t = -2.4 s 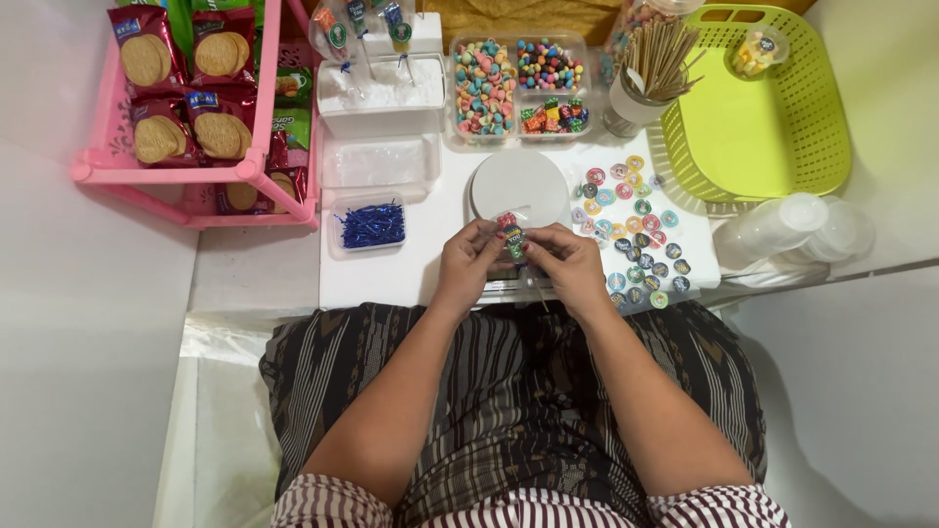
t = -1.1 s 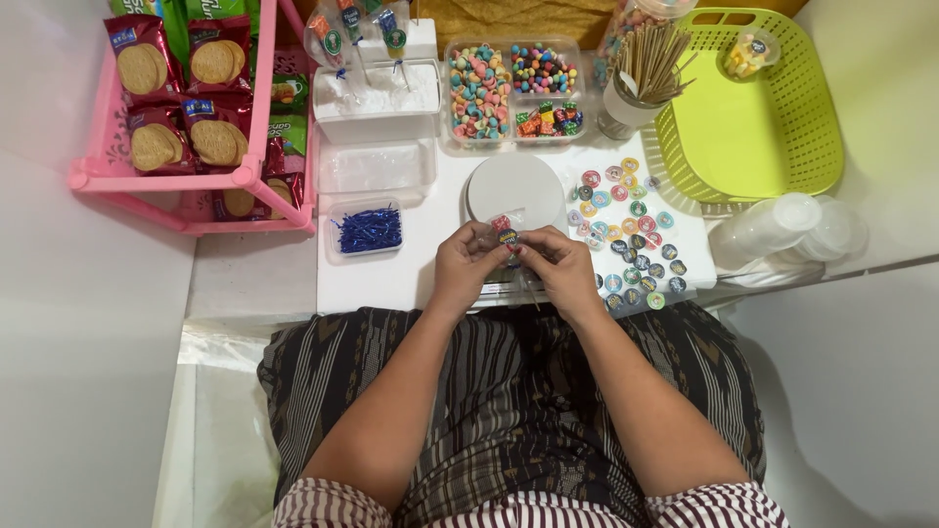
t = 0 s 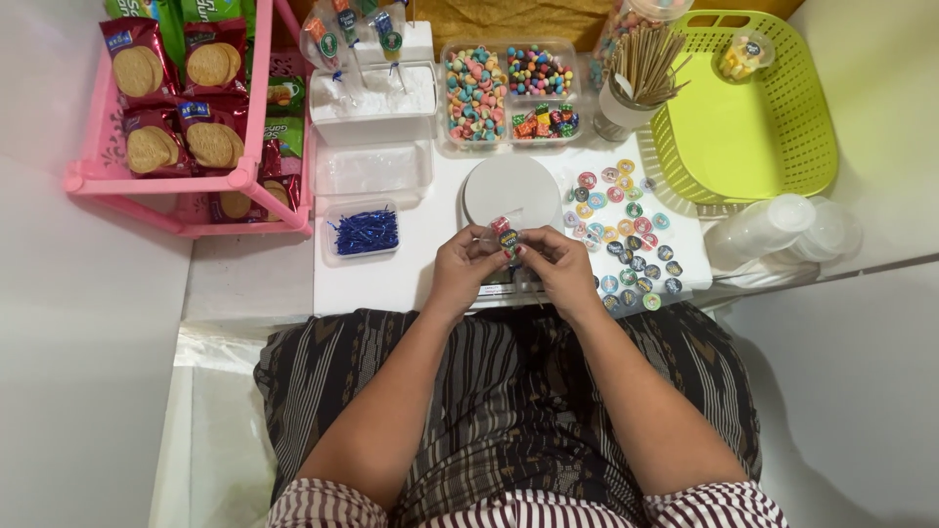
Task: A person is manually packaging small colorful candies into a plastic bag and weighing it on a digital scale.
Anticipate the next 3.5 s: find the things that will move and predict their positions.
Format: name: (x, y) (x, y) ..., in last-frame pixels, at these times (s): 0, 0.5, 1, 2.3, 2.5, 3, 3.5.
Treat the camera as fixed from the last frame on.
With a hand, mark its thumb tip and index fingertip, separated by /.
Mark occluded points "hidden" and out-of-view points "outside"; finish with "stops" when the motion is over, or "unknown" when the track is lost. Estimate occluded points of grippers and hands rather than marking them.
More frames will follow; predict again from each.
candy skewer in clear plastic bag: (511, 248) (509, 244) (474, 218) (486, 230) (492, 223) (470, 221) (467, 217)
left hand: (509, 254)/(497, 237) (501, 246)/(488, 230) (469, 222)/(447, 197) (438, 203)/(451, 211) (412, 198)/(442, 193) (493, 230)/(481, 221) (496, 235)/(487, 216)
right hand: (513, 250)/(513, 236) (518, 244)/(514, 230) (524, 256)/(517, 238) (548, 235)/(539, 217) (556, 232)/(546, 216) (531, 248)/(524, 227) (528, 250)/(521, 227)

